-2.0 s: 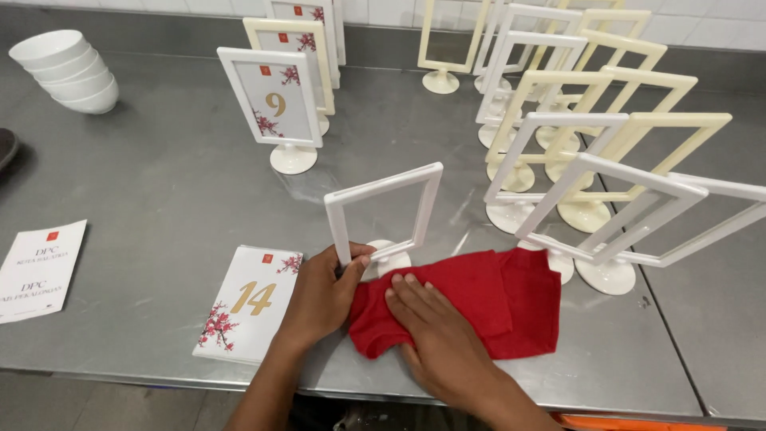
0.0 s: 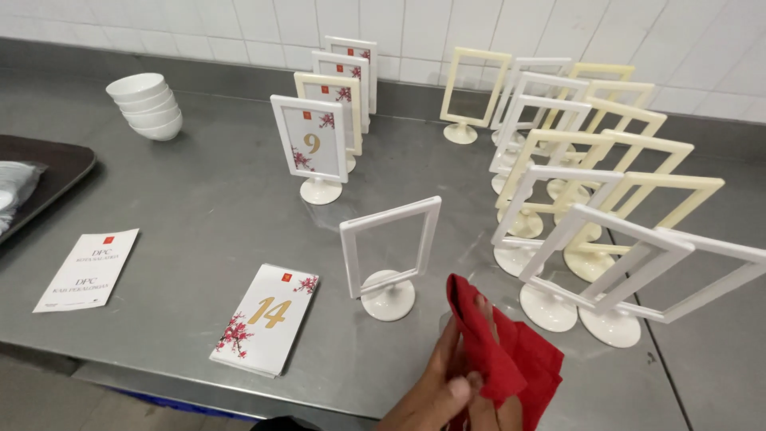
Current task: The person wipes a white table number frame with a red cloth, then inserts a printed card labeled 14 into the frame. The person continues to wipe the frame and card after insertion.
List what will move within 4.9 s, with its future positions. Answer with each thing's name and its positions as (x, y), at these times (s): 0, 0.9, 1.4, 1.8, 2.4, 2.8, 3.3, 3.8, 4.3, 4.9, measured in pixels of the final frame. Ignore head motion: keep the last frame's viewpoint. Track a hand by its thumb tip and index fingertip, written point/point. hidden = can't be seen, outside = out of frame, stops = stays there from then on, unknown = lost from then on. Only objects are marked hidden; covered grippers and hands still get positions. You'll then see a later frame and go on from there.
red cloth: hidden hidden hidden hidden (496, 368) (473, 379) (480, 377) (482, 371) (520, 359) (512, 355)
left hand: (454, 382)/(473, 307) (412, 301)/(450, 272) (436, 340)/(452, 309) (451, 376)/(444, 332) (438, 396)/(412, 342) (411, 335)/(433, 310) (407, 316)/(438, 296) (468, 325)/(490, 358) (456, 339)/(446, 313) (455, 336)/(477, 297)

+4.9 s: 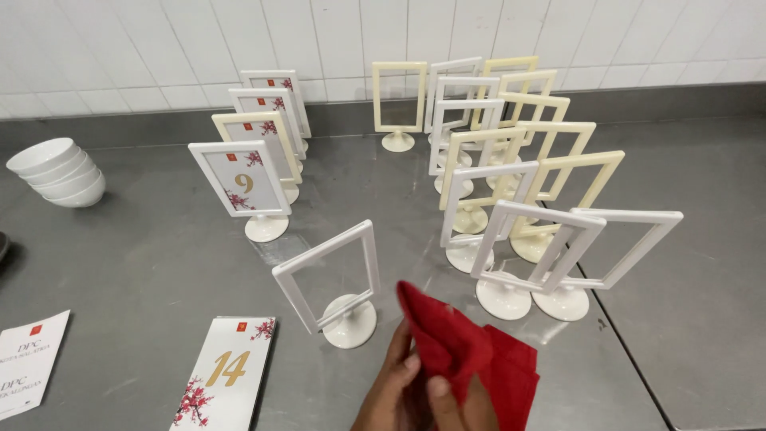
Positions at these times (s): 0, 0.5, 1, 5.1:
red cloth: (469, 354) (453, 376) (461, 377) (452, 365)
left hand: (406, 352)/(424, 306) (369, 360)/(408, 329) (345, 334)/(392, 295) (285, 337)/(318, 287)
right hand: (440, 380)/(452, 325) (394, 418)/(391, 346) (396, 430)/(395, 361) (389, 414)/(381, 403)

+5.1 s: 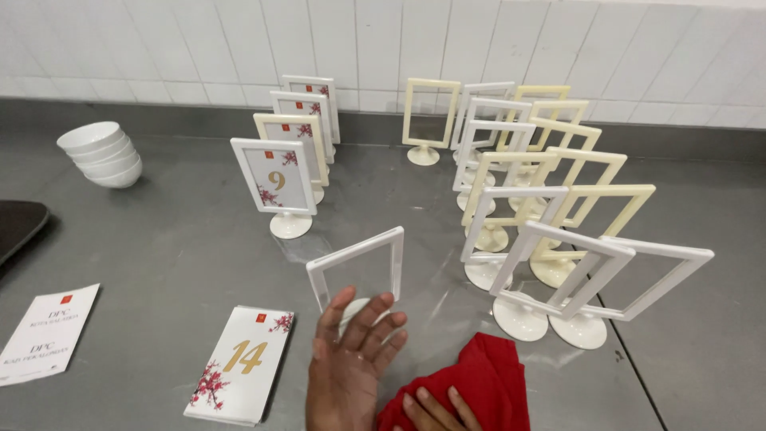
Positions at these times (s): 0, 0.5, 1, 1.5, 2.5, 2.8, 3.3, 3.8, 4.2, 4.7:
red cloth: (469, 385) (449, 393) (429, 408) stops
white table number frame: (357, 278) (357, 278) (357, 278) (367, 288) (369, 291) (369, 292) (356, 295) (357, 295) (361, 292) (364, 288)
clear plastic sheet: (359, 347) (288, 377) (396, 351) (377, 216) (369, 224) (368, 236) (362, 274) (360, 285) stops
left hand: (319, 339)/(350, 293) (257, 402)/(282, 324) (327, 358)/(367, 293) (346, 311)/(354, 295) (341, 312)/(350, 290) (340, 313)/(350, 290) (351, 284)/(337, 257) (348, 305)/(347, 302) (347, 325)/(347, 319) (325, 344)/(295, 295)
right hand: (403, 428)/(395, 416) outside/(386, 389) (408, 384)/(407, 379) (401, 214)/(406, 204) (389, 220)/(393, 209) (381, 229)/(386, 220) (374, 248)/(373, 241) (386, 245)/(382, 210) (384, 248)/(376, 240) (436, 284)/(429, 254)

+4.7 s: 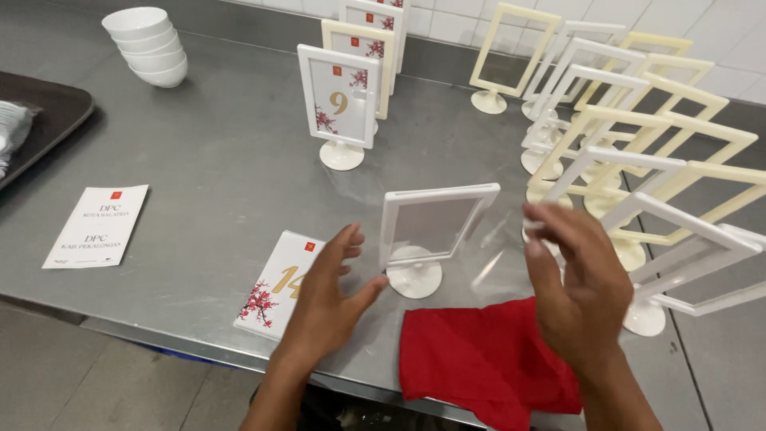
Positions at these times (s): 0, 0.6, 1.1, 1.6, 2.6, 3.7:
red cloth: (486, 359) (507, 345) (520, 341) (518, 340) (537, 326) (527, 312)
floral card numbered 14: (283, 283) (291, 280) (267, 284) (456, 349) (464, 334) (457, 331)
left hand: (383, 280)/(356, 225) (282, 274)/(258, 279) (258, 282)/(266, 275) (442, 373)/(430, 290) (442, 306)/(473, 314) (432, 291)/(496, 278)
right hand: (535, 240)/(535, 205) (470, 383)/(456, 358) (479, 374)/(484, 335) (510, 357)/(518, 311) (512, 317)/(510, 324) (476, 314)/(481, 268)

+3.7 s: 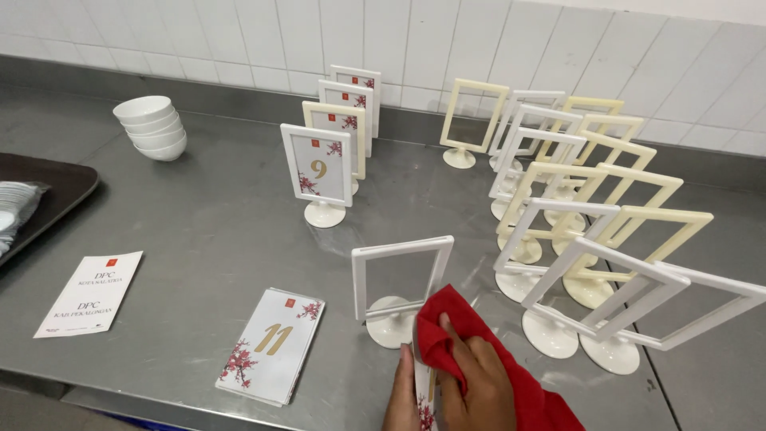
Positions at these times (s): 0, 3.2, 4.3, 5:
red cloth: (491, 359) (479, 366) (496, 394) (487, 391)
floral card numbered 14: (424, 383) (427, 378) (311, 346) (442, 346)
left hand: (403, 344)/(462, 327) (413, 369)/(430, 339) (314, 346)/(313, 328) (420, 347)/(447, 313)
right hand: (446, 364)/(445, 318) (435, 379)/(439, 337) (433, 389)/(448, 386) (463, 381)/(460, 376)

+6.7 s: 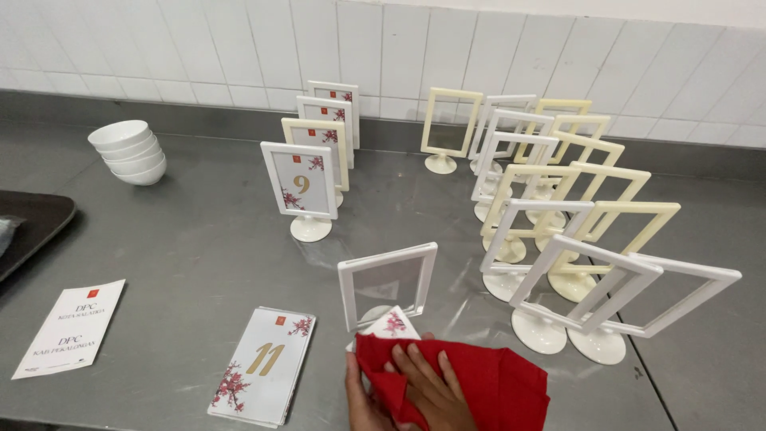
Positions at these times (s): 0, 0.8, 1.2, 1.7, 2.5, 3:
red cloth: (461, 383) (486, 396) (438, 414) stops
floral card numbered 14: (390, 330) (332, 398) (503, 327) (441, 193) (409, 216) (393, 238)
left hand: (347, 356)/(388, 340) (335, 392)/(359, 356) (344, 384)/(330, 294) (358, 293)/(372, 282) (358, 292)/(373, 292) (370, 285)/(370, 276)
right hand: (395, 420)/(387, 374) outside/(426, 368) (479, 346)/(479, 333) (431, 236)/(438, 233) (421, 245)/(430, 248) (416, 261)/(411, 239)

